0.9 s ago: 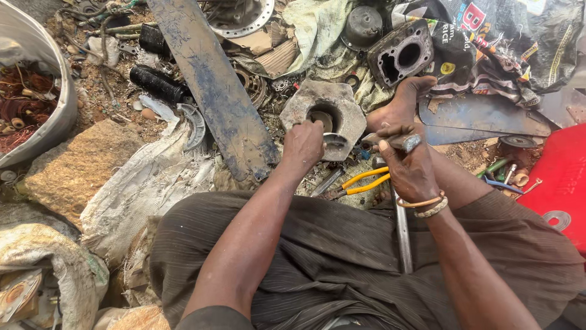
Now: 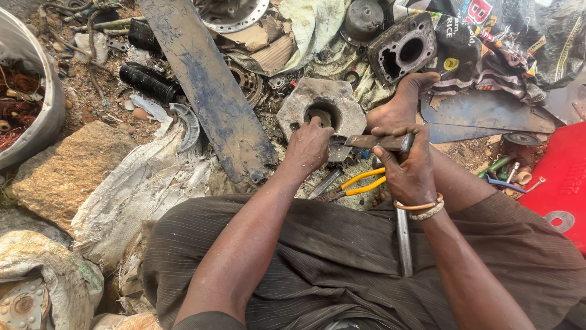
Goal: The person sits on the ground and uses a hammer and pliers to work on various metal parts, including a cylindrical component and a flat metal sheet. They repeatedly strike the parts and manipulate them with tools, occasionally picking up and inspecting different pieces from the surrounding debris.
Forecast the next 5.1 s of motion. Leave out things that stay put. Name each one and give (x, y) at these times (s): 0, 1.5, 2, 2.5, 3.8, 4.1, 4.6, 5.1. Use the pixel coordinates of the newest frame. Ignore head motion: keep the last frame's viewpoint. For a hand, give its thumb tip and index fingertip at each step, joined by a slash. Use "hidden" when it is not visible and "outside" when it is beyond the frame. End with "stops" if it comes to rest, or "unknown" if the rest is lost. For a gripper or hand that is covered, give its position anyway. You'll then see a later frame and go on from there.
flat steel chisel: (375, 142) (362, 146) (361, 146) (496, 187) (480, 212) (517, 232) (537, 251) (525, 251)
curved grey metal piece: (337, 147) hidden (333, 146) (343, 138) (343, 140) (363, 124) (342, 98) (319, 117)
left hand: (319, 142)/(330, 134) (359, 146)/(362, 136) (322, 144)/(317, 134) (337, 130)/(324, 127) (350, 117)/(347, 108) (362, 108)/(363, 84) (337, 100)/(338, 93) (321, 140)/(322, 129)
right hand: (375, 148)/(396, 133) (384, 168)/(417, 136) (381, 138)/(388, 116) (504, 190)/(549, 164) (500, 226)/(555, 205) (535, 247)/outside (558, 276)/outside (548, 277)/outside

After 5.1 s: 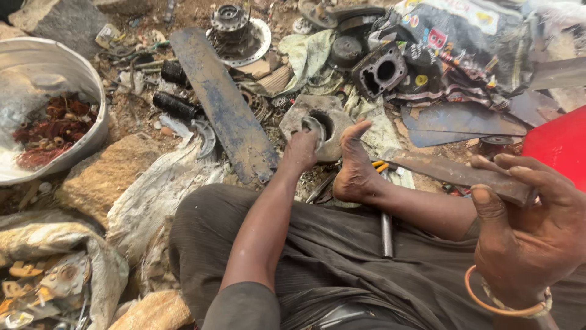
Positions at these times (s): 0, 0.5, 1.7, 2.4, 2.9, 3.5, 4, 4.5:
flat steel chisel: (460, 175) (454, 186) (338, 110) (325, 108) (339, 120) (340, 117) (344, 123) (345, 125)
metal-handled hammer: (386, 225) (386, 225) (382, 214) (397, 211) (403, 232) (433, 227) (458, 150) (430, 141)
yellow-handled pliers: (378, 167) (378, 167) (378, 167) (378, 167) (354, 185) (351, 201) stops
curved grey metal piece: (314, 128) (333, 154) (323, 156) stops
left hand: (317, 149)/(317, 139) (327, 154)/(330, 137) (341, 127)/(340, 124) (342, 104)/(340, 117) (354, 121)/(351, 132) (354, 122)/(351, 129) (358, 127)/(351, 136) (357, 130)/(350, 134)
right hand: (479, 191)/(521, 179) (476, 197)/(517, 187) (372, 181)/(381, 163) (386, 206)/(390, 206) (394, 235)/(398, 216) (421, 267)/(433, 236) (426, 190)/(433, 178) (356, 81)/(340, 108)

